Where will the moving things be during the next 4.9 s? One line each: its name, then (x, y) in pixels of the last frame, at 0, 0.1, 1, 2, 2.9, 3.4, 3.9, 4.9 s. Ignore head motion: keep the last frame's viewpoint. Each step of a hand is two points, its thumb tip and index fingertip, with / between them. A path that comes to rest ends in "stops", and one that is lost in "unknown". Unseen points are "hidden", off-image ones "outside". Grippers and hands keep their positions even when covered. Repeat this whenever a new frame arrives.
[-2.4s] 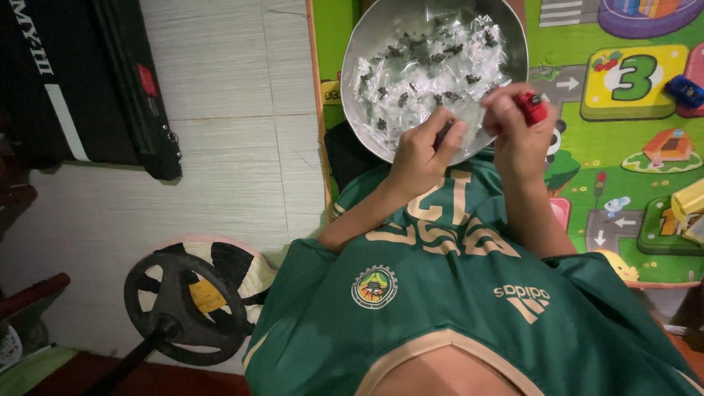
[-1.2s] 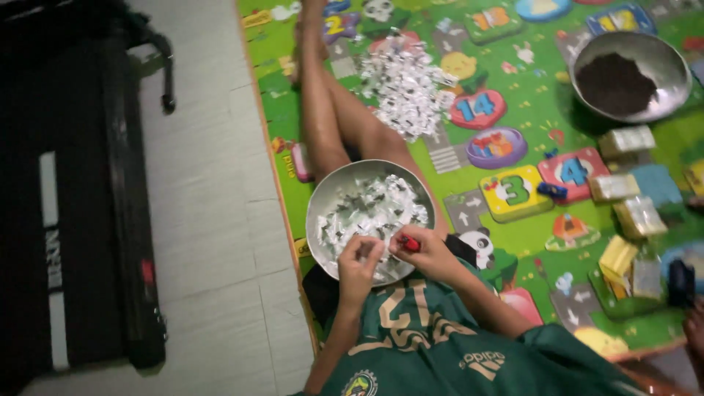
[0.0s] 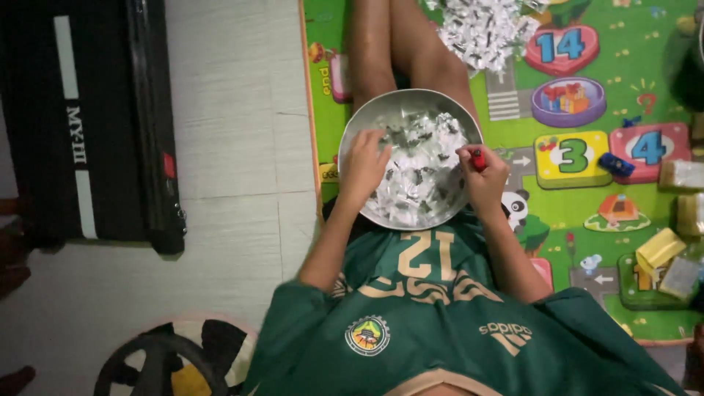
red lighter: (477, 161) (475, 161) (462, 162) (453, 191) (468, 177) (457, 196) (462, 219) (458, 189)
small clear plastic packet of dark bits: hidden hidden (426, 155) (423, 178) (411, 191) (426, 187) (425, 200) (413, 184)
left hand: (389, 149)/(384, 136) (403, 133)/(396, 120) (421, 154)/(416, 132) (423, 177)/(418, 176) (421, 186)/(418, 189) (427, 188)/(431, 187) (421, 199)/(415, 203) (415, 179)/(416, 180)
right hand: (458, 151)/(457, 152) (458, 151)/(456, 151) (426, 161)/(429, 157) (426, 174)/(430, 170) (457, 168)/(457, 167) (428, 187)/(434, 186) (436, 200)/(440, 203) (429, 187)/(431, 187)

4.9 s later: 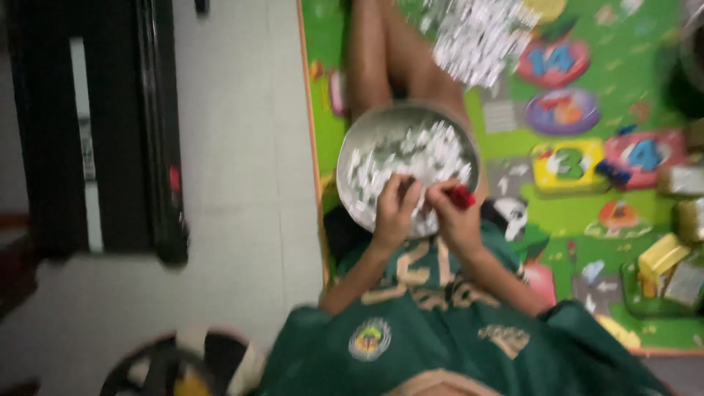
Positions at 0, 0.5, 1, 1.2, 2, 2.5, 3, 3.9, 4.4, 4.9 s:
red lighter: (460, 196) (465, 198) (452, 205) (454, 212) (450, 216) stops
small clear plastic packet of dark bits: (416, 189) (418, 192) (413, 192) (417, 194) (420, 198) (422, 199) (425, 199) stops
left hand: (417, 184)/(418, 185) (413, 187)/(414, 195) (409, 191)/(408, 197) (414, 195)/(412, 201) (419, 200)/(417, 201) (420, 203)/(415, 203) (423, 204)/(421, 205) stops
right hand: (431, 193)/(433, 193) (435, 198)/(436, 199) (469, 184)/(449, 197) (468, 204)/(444, 211) (461, 206)/(448, 225) (459, 208)/(449, 227) (453, 210)/(446, 227) (452, 208)/(446, 228) (462, 212)/(446, 230) (457, 208)/(444, 227)

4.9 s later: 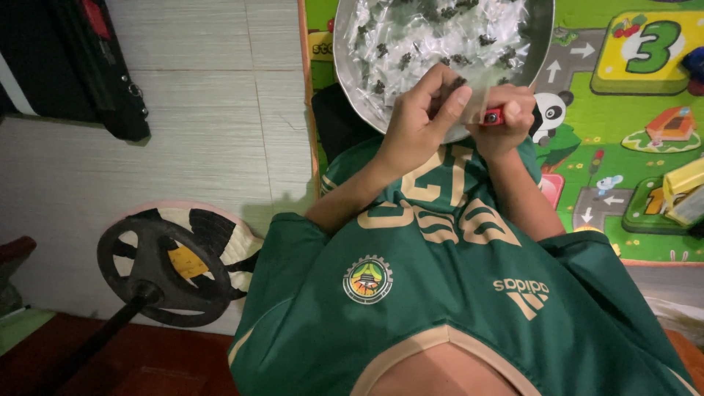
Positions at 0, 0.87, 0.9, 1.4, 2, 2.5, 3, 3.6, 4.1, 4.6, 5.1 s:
red lighter: (493, 117) (495, 112) (495, 112) (495, 114) (492, 115) (505, 103) (507, 101) (495, 108) (505, 79) (499, 67) (527, 77)
small clear plastic packet of dark bits: (472, 90) (474, 88) (474, 88) (474, 88) (475, 89) (471, 78) (462, 98) (448, 98) (458, 75) (433, 63) (417, 61)
left hand: (466, 98)/(462, 99) (470, 96)/(463, 98) (470, 96)/(464, 98) (471, 95)/(465, 100) (471, 97)/(461, 101) (474, 100)/(465, 85) (477, 107)/(476, 99) (465, 87)/(459, 89) (457, 65)/(458, 70) (430, 52)/(430, 58) (422, 62)/(419, 72)
right hand: (503, 103)/(474, 125) (506, 98)/(478, 119) (504, 97)/(478, 118) (500, 101)/(477, 122) (507, 104)/(475, 123) (524, 102)/(490, 118) (474, 107)/(478, 101) (461, 102)/(465, 102) (474, 74)/(473, 83) (475, 65)/(474, 63) (490, 92)/(497, 86)

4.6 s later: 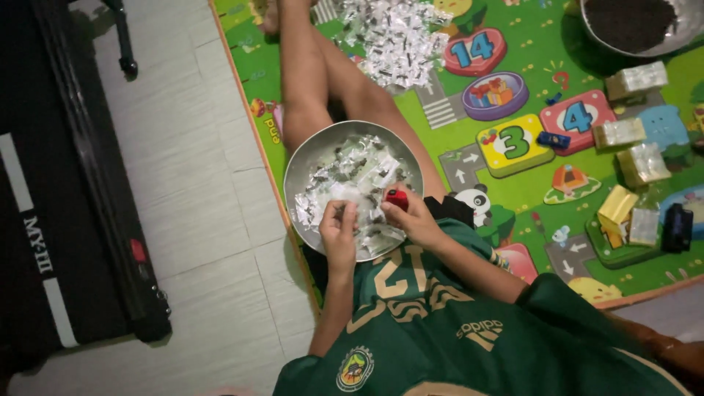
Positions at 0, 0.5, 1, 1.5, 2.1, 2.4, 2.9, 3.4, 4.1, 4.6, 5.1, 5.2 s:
red lighter: (397, 199) (409, 200) (421, 214) (408, 209) (412, 220) stops
small clear plastic packet of dark bits: (356, 210) (348, 212) (351, 222) (363, 222) (370, 222) (371, 219) (373, 216) (375, 216) (378, 218) stops
left hand: (352, 205)/(354, 208) (350, 211)/(352, 217) (354, 217)/(356, 219) (359, 220)/(362, 223) (367, 221)/(369, 225) (368, 218)/(372, 224) (371, 216)/(375, 222) (372, 218)/(376, 222) (375, 218)/(379, 223) (380, 220)/(382, 225) stops
right hand: (382, 203)/(382, 202) (392, 215)/(397, 210) (413, 237)/(413, 221) (394, 218)/(397, 214) (423, 209)/(407, 219) (417, 209)/(405, 224) (413, 211)/(407, 230) stops

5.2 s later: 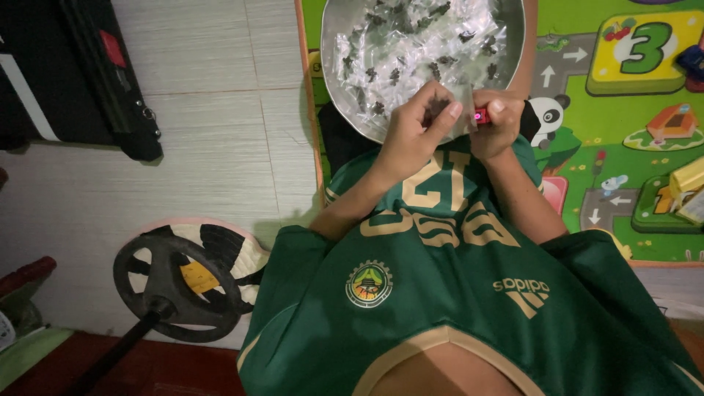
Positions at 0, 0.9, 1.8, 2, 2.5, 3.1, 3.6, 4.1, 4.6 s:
red lighter: (481, 116) (486, 112) (490, 108) (491, 106) (498, 85) (513, 93) (523, 95) (520, 93) (511, 99)
small clear plastic packet of dark bits: (456, 105) (466, 113) (471, 120) (473, 121) (468, 115) (462, 112) (466, 108) (466, 108) (462, 112)
left hand: (456, 105)/(455, 113) (464, 112)/(463, 120) (467, 119)/(466, 125) (469, 120)/(468, 126) (465, 121)/(462, 118) (457, 111)/(456, 110) (461, 111)/(460, 113) (463, 115)/(457, 112) (465, 117)/(459, 116)
right hand: (494, 98)/(475, 124) (503, 96)/(482, 123) (506, 91)/(479, 116) (507, 91)/(474, 116) (533, 71)/(481, 83) (501, 102)/(479, 69) (493, 92)/(483, 84) (483, 99)/(483, 81) (466, 96)/(471, 90)

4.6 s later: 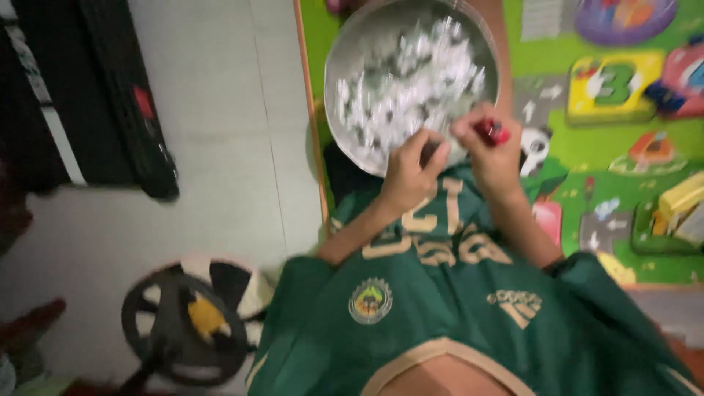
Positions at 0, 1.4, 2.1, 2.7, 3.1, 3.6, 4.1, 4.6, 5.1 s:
red lighter: (492, 133) (526, 109) (499, 146) (573, 125) (492, 171) (508, 125) (463, 136) (502, 145) (495, 149)
small clear plastic packet of dark bits: (449, 145) (454, 135) (458, 149) (451, 162) (450, 153) (451, 149) (428, 137) (451, 136) (449, 145)
left hand: (450, 149)/(445, 148) (446, 141)/(446, 146) (447, 152)/(448, 159) (445, 165)/(444, 166) (445, 155)/(443, 156) (447, 156)/(446, 141) (429, 139)/(429, 118) (438, 145)/(442, 126) (446, 142)/(444, 136)
right hand: (451, 132)/(456, 127) (495, 93)/(498, 104) (464, 134)/(467, 134) (538, 96)/(546, 104) (460, 147)/(464, 137) (474, 124)/(472, 130) (439, 144)/(432, 139) (459, 127)/(466, 129) (458, 134)/(463, 137)

